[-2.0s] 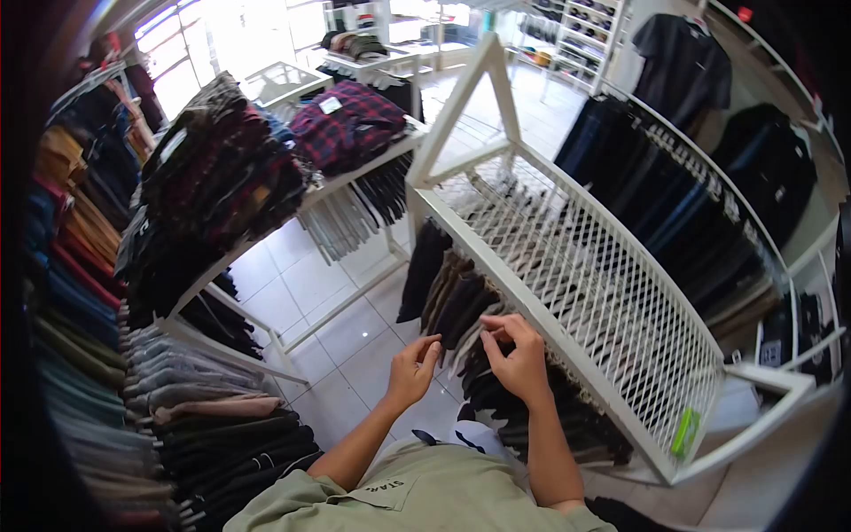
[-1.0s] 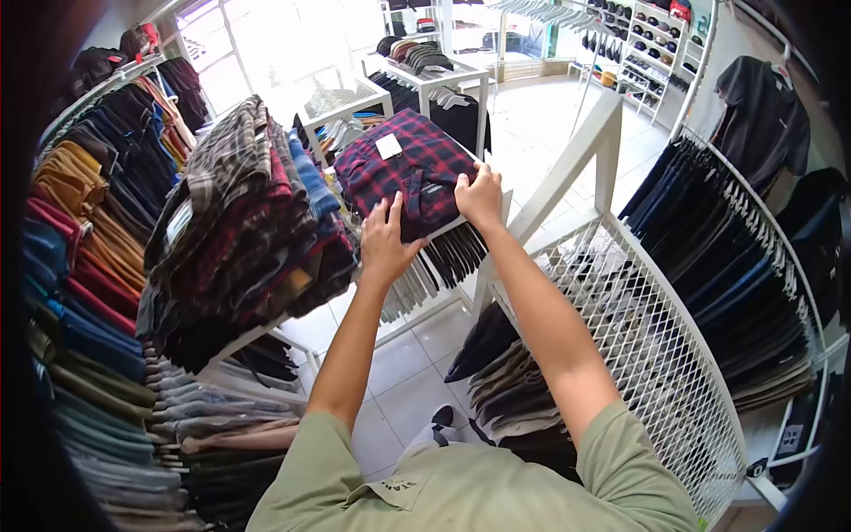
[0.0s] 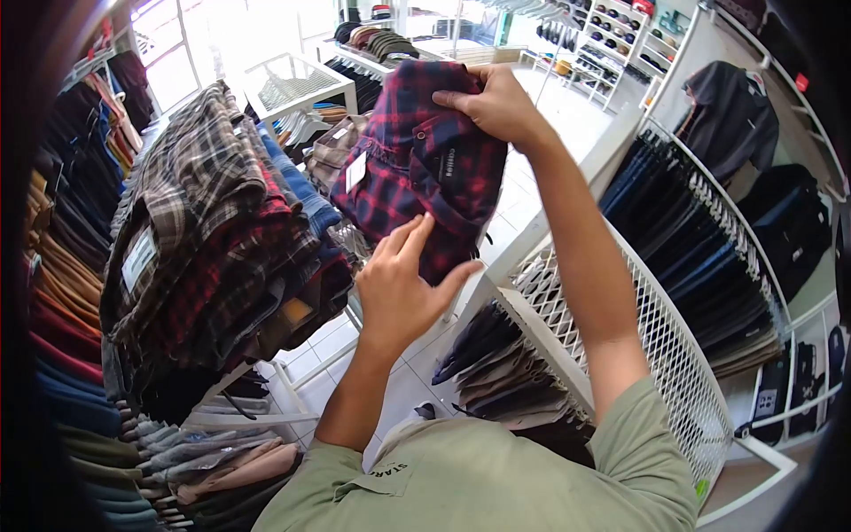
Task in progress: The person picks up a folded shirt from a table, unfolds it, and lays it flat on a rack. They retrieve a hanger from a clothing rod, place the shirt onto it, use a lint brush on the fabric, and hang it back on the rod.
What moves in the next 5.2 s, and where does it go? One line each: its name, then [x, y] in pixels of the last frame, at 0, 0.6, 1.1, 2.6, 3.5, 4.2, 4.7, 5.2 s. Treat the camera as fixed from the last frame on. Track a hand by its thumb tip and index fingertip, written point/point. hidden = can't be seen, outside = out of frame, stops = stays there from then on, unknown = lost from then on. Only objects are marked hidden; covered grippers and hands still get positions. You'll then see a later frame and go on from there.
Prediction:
red and navy plaid shirt: [423, 166] [658, 319] [711, 398] [711, 409] [708, 371] [717, 379] [665, 409] [667, 403]
left hand: [454, 253]/[423, 211] [665, 242]/[644, 241] [748, 360]/[758, 347] [713, 371]/[707, 360] [702, 332]/[707, 293] [699, 339]/[689, 336] [634, 385]/[620, 383] [639, 396]/[619, 391]
right hand: [439, 100]/[442, 86] [723, 241]/[734, 206] [686, 451]/[685, 425] [735, 410]/[731, 398] [731, 381]/[738, 374] [727, 403]/[721, 408] [675, 442]/[672, 443] [676, 442]/[668, 452]

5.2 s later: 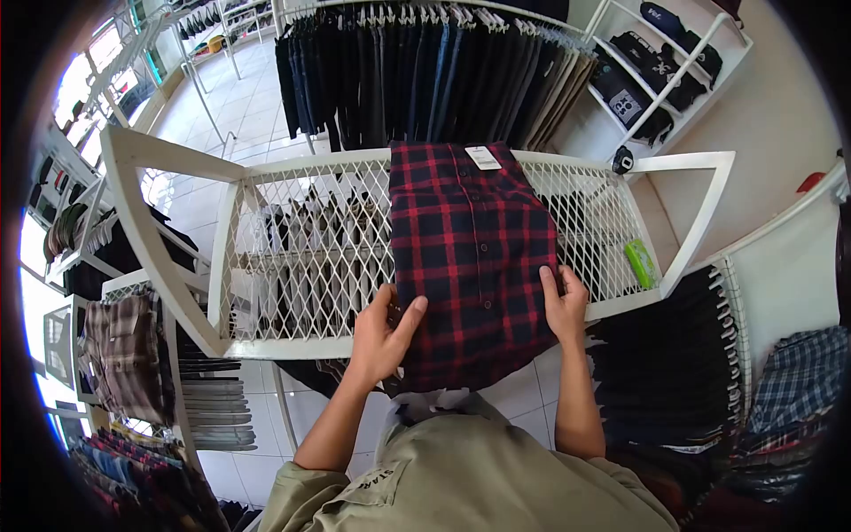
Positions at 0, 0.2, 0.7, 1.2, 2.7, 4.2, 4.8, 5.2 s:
red and navy plaid shirt: [472, 263] [478, 271] [484, 306] [487, 306] [464, 262] [485, 274] [467, 283] [468, 268]
left hand: [422, 302]/[399, 315] [415, 301]/[401, 318] [426, 388]/[420, 394] [541, 229]/[515, 214] [385, 181]/[367, 180] [360, 359]/[364, 375] [392, 368]/[380, 367] [419, 373]/[409, 361]
right hand: [543, 268]/[548, 279] [545, 273]/[550, 281] [555, 333]/[555, 334] [533, 363]/[546, 345] [543, 201]/[536, 201] [580, 299]/[577, 297] [414, 218]/[429, 210] [382, 142]/[383, 130]

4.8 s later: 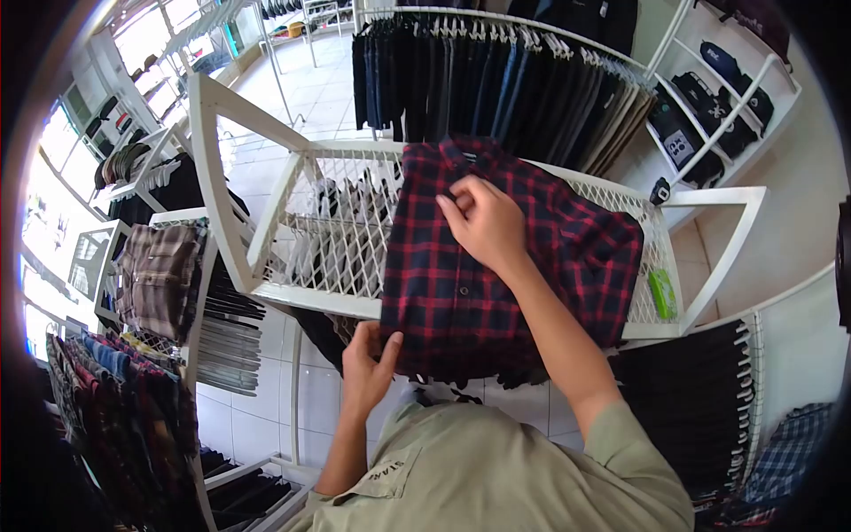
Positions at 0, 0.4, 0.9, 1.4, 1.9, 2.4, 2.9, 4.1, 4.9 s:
red and navy plaid shirt: [485, 273] [489, 258] [509, 264] [482, 257] [465, 256] [453, 262] [470, 261] [474, 281] [469, 265]
left hand: [398, 335]/[388, 332] [420, 341]/[414, 330] [465, 189]/[446, 179] [399, 131]/[397, 137] [349, 196]/[327, 179] [339, 317]/[326, 320] [368, 333]/[374, 322] [333, 331]/[340, 327] [343, 249]/[349, 241]
right hand: [444, 201]/[459, 197] [432, 138]/[436, 128] [508, 174]/[515, 159] [511, 180]/[520, 177] [512, 181]/[521, 177] [514, 203]/[523, 189] [572, 343]/[586, 336] [590, 330]/[596, 328] [583, 261]/[575, 263]

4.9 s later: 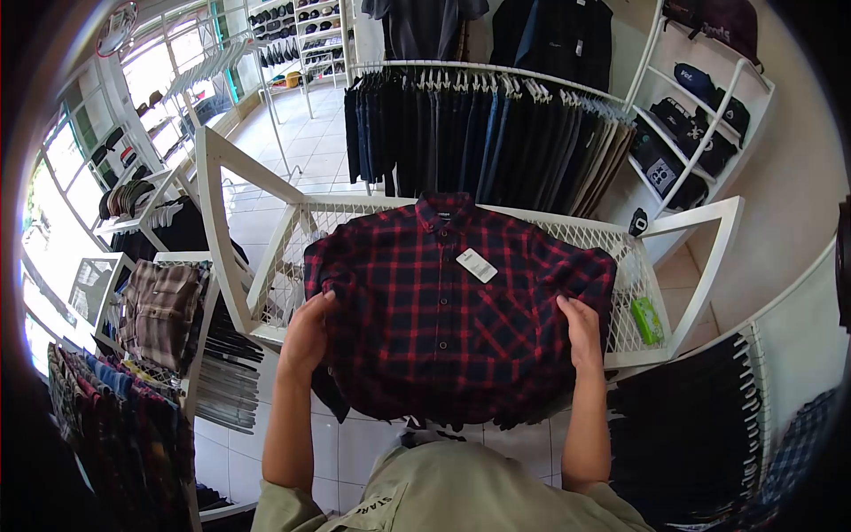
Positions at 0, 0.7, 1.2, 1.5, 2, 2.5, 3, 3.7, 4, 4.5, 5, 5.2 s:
red and navy plaid shirt: [449, 309] [452, 298] [456, 294] [455, 296] [458, 275] [460, 302] [454, 317] [488, 237] stops
left hand: [333, 295]/[339, 288] [346, 154]/[335, 143] [371, 232]/[368, 235] [366, 216]/[359, 220] [344, 265]/[341, 264] [332, 317]/[335, 318] [328, 352]/[325, 358] [501, 429]/[493, 422] [609, 430]/[607, 418] [767, 392]/[768, 381] unknown
right hand: [561, 298]/[553, 301] [590, 183]/[584, 181] [546, 235]/[551, 231] [552, 226]/[568, 220] [564, 263]/[575, 247] [597, 310]/[602, 296] [586, 355]/[601, 337] [602, 427]/[617, 410] [632, 451]/[643, 439] [773, 405]/[779, 394] unknown

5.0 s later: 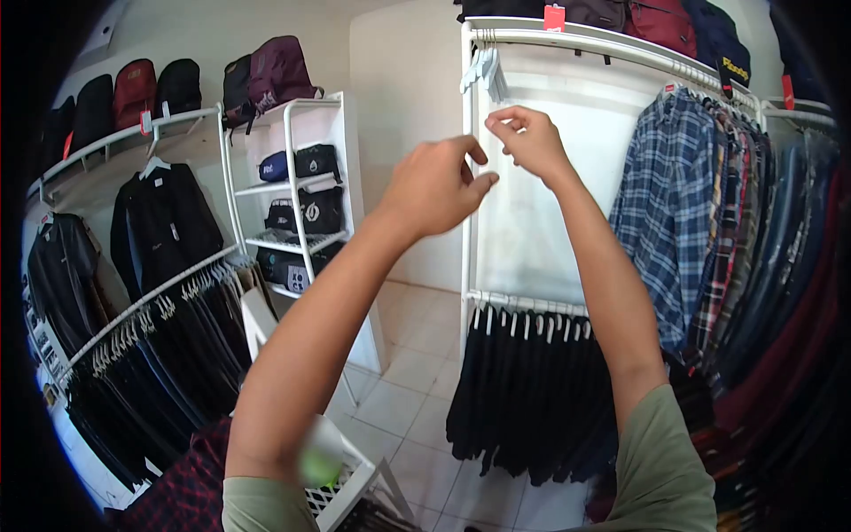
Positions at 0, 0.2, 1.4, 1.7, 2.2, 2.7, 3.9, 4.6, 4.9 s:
red and navy plaid shirt: [183, 492] [183, 492] [183, 492] [183, 492] [183, 492] [183, 492] [183, 492] outside outside
white hanger with red logo: [497, 77] [501, 70] [506, 59] [530, 55] [532, 166] [478, 263] outside outside outside
left hand: [490, 178]/[473, 166] [478, 133]/[472, 118] [475, 111]/[469, 97] [475, 118]/[468, 104] [473, 212]/[458, 180] [429, 311]/[405, 308] outside outside unknown
right hand: [486, 124]/[491, 121] [490, 84]/[494, 90] [506, 64]/[500, 71] [528, 66]/[531, 76] [596, 236]/[579, 228] [518, 299]/[518, 277] outside outside outside

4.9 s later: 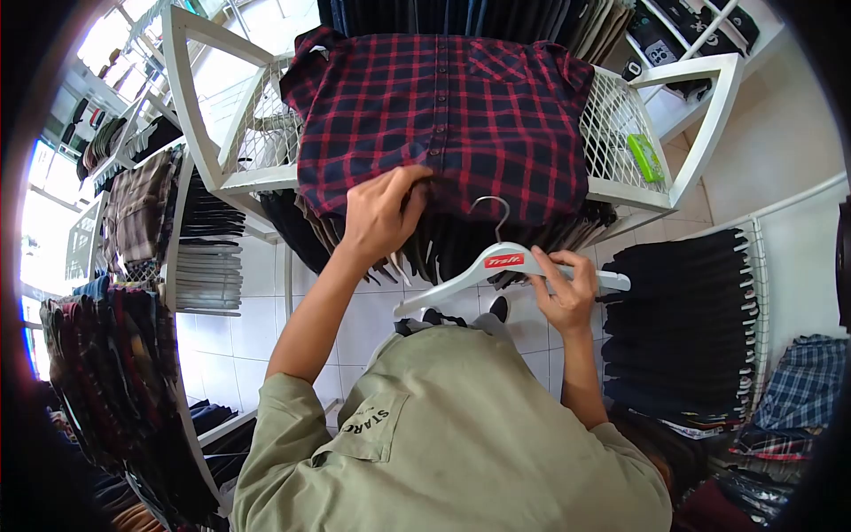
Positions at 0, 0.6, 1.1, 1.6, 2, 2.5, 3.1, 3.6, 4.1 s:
red and navy plaid shirt: [441, 126] [442, 109] [441, 113] [437, 116] [448, 121] [449, 115] [446, 118] stops
white hanger with red logo: [504, 262] [508, 184] [581, 201] hidden hidden hidden hidden hidden hidden
left hand: [417, 186]/[424, 171] [405, 158]/[414, 143] [444, 201]/[445, 188] [403, 140]/[395, 121] [403, 129]/[391, 121] [416, 125]/[407, 117] [419, 132]/[401, 120] [420, 136]/[393, 104] [419, 146]/[368, 98]
right hand: [533, 275]/[535, 249] [542, 208]/[559, 194] [527, 133]/[531, 122] [539, 148]/[539, 141] [609, 210]/[610, 203] [551, 161]/[561, 151] [503, 153]/[526, 143] [504, 133]/[521, 130] [502, 130]/[539, 107]

